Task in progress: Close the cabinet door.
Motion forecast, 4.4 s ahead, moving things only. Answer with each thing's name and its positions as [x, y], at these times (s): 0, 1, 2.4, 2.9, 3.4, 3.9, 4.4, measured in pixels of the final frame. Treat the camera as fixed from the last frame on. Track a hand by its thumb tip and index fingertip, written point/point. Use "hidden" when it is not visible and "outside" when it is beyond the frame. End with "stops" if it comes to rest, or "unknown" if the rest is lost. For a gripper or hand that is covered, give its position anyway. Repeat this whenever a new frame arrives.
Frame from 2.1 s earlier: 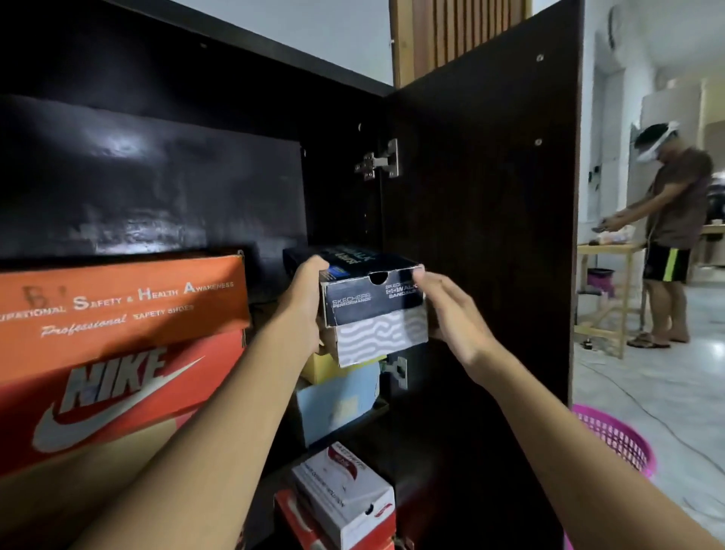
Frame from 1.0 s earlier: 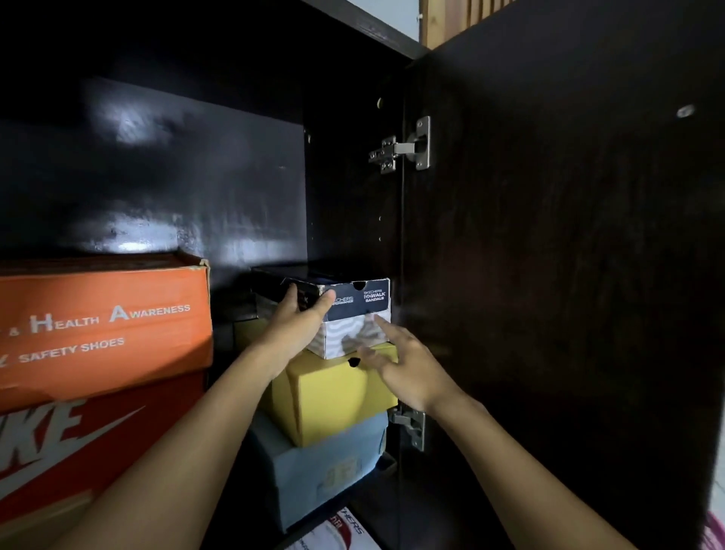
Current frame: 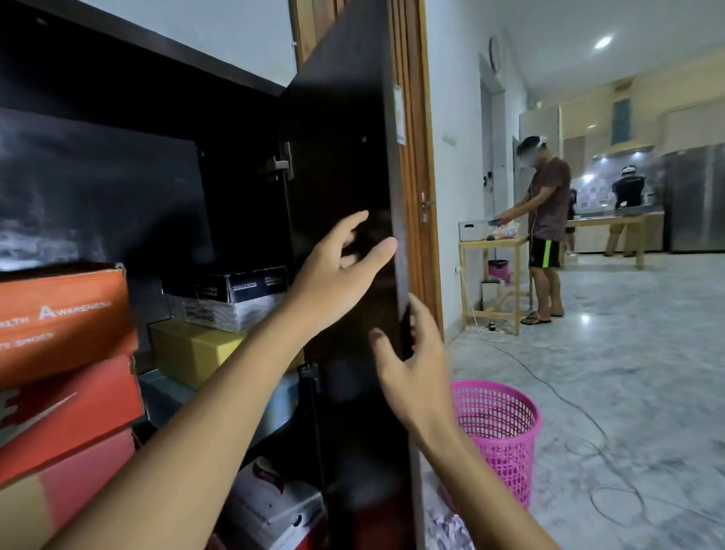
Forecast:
dark cabinet door, right-hinged: [353, 301] [232, 319] [245, 342] stops
left hand: [393, 238]/[367, 205] [126, 258]/[112, 242] outside unknown
right hand: [374, 329]/[397, 289] [130, 387]/[158, 310] outside unknown

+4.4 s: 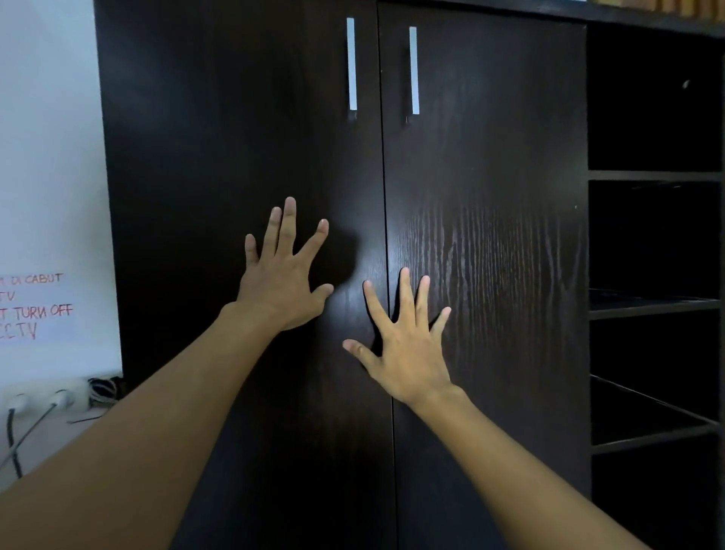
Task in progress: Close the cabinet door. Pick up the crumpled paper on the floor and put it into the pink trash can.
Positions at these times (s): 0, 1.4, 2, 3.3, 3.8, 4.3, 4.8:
dark cabinet door, left-hinged: [252, 284] outside hidden hidden hidden hidden hidden
left hand: [330, 284]/[322, 215] outside outside outside outside outside outside
right hand: [347, 339]/[371, 279] outside outside outside outside outside outside

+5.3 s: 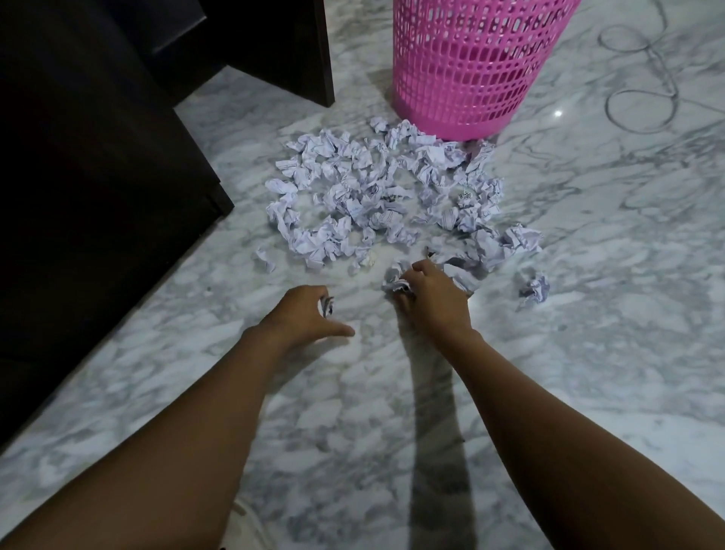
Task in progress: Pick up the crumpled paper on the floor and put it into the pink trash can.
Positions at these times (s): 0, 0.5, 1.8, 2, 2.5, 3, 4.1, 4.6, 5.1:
handful of crumpled white paper: [325, 306] [323, 325] [413, 279] [413, 277] [421, 272] [437, 276] [424, 238] [429, 227] outside
handful of crumpled white paper: [400, 281] [446, 263] [488, 242] [483, 239] [514, 209] [514, 255] [465, 209] [497, 197] outside
left hand: [354, 330]/[321, 315] [328, 323]/[323, 325] [411, 284]/[420, 264] [414, 284]/[416, 248] [418, 277]/[418, 260] [441, 280]/[449, 242] [437, 242]/[414, 229] [428, 232]/[425, 228] outside
right hand: [395, 292]/[402, 283] [431, 262]/[449, 241] [464, 254]/[484, 243] [461, 259]/[480, 244] [492, 231]/[508, 199] [497, 277]/[508, 263] [437, 230]/[450, 209] [456, 222]/[462, 208] outside

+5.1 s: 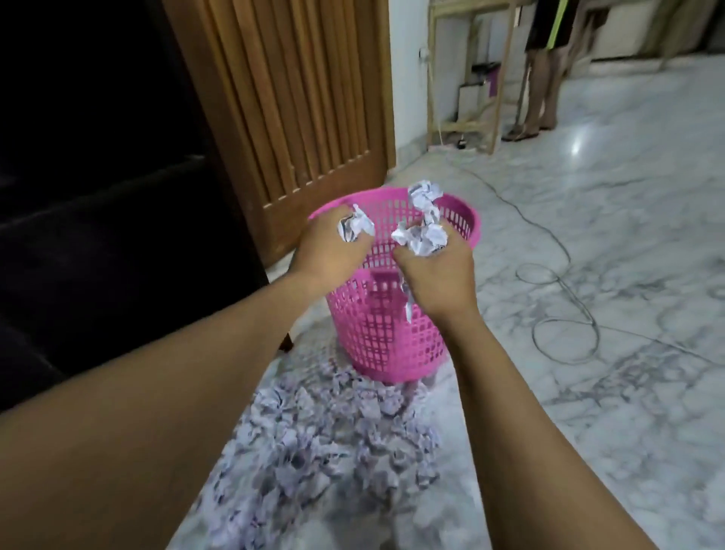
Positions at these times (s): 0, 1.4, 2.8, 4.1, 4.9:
handful of crumpled white paper: [238, 522] [238, 522] [187, 512] [250, 490] [253, 499]
handful of crumpled white paper: hidden [296, 464] [279, 530] [285, 518] [313, 471]
left hand: [362, 235]/[357, 244] [287, 532]/[261, 475] [194, 517]/[185, 510] [255, 495]/[258, 470] [262, 494]/[255, 482]
right hand: [395, 251]/[401, 237] [266, 470]/[282, 428] [265, 539]/[267, 528] [273, 524]/[267, 507] [300, 474]/[304, 453]

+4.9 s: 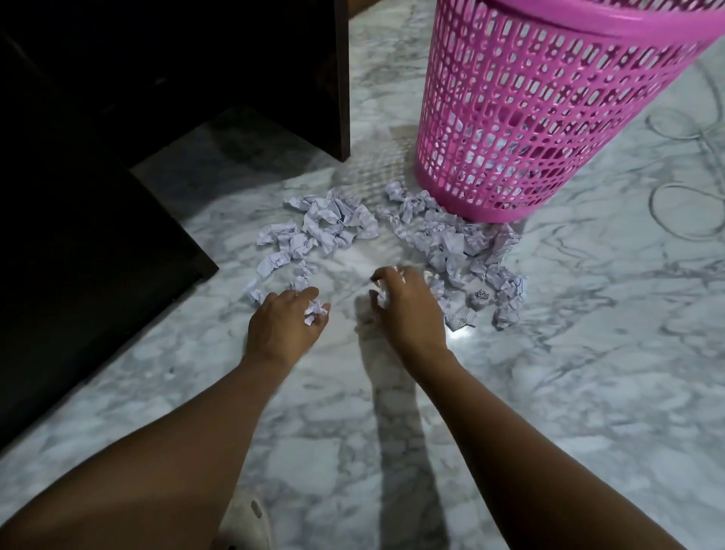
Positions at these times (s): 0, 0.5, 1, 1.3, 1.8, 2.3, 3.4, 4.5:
handful of crumpled white paper: [314, 311] [308, 305] outside outside hidden hidden hidden hidden
handful of crumpled white paper: [383, 296] [378, 309] outside outside [612, 30] hidden hidden hidden
left hand: [325, 308]/[315, 295] [320, 308]/[310, 308] outside outside outside [486, 210]/[467, 160] [459, 277]/[445, 292] [501, 297]/[460, 292]
right hand: [372, 297]/[377, 277] [372, 316]/[364, 297] outside outside outside [545, 216]/[552, 192] [523, 249]/[518, 227] [574, 309]/[591, 319]

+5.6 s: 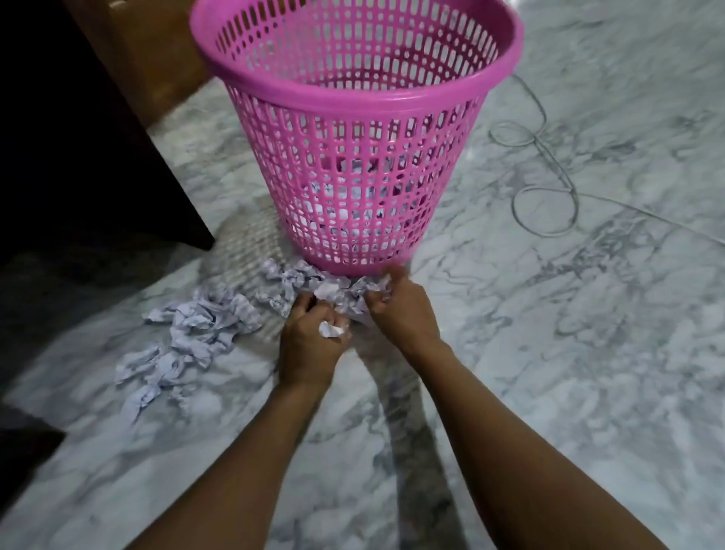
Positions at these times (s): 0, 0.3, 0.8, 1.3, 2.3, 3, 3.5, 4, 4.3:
bunch of crumpled white paper: [346, 306] [334, 301] [353, 304] [348, 312] [294, 160] [341, 98] hidden hidden hidden
left hand: [339, 317]/[335, 325] [327, 310]/[326, 302] [340, 292]/[328, 268] [334, 287]/[326, 286] [254, 113]/[234, 136] outside [207, 35]/[204, 7] [217, 345]/[158, 308] [231, 371]/[156, 333]
right hand: [368, 291]/[373, 275] [334, 305]/[354, 280] [363, 307]/[369, 287] [331, 310]/[352, 275] [327, 124]/[330, 142] outside [266, 174]/[273, 164] [328, 307]/[330, 294] [328, 312]/[322, 302]

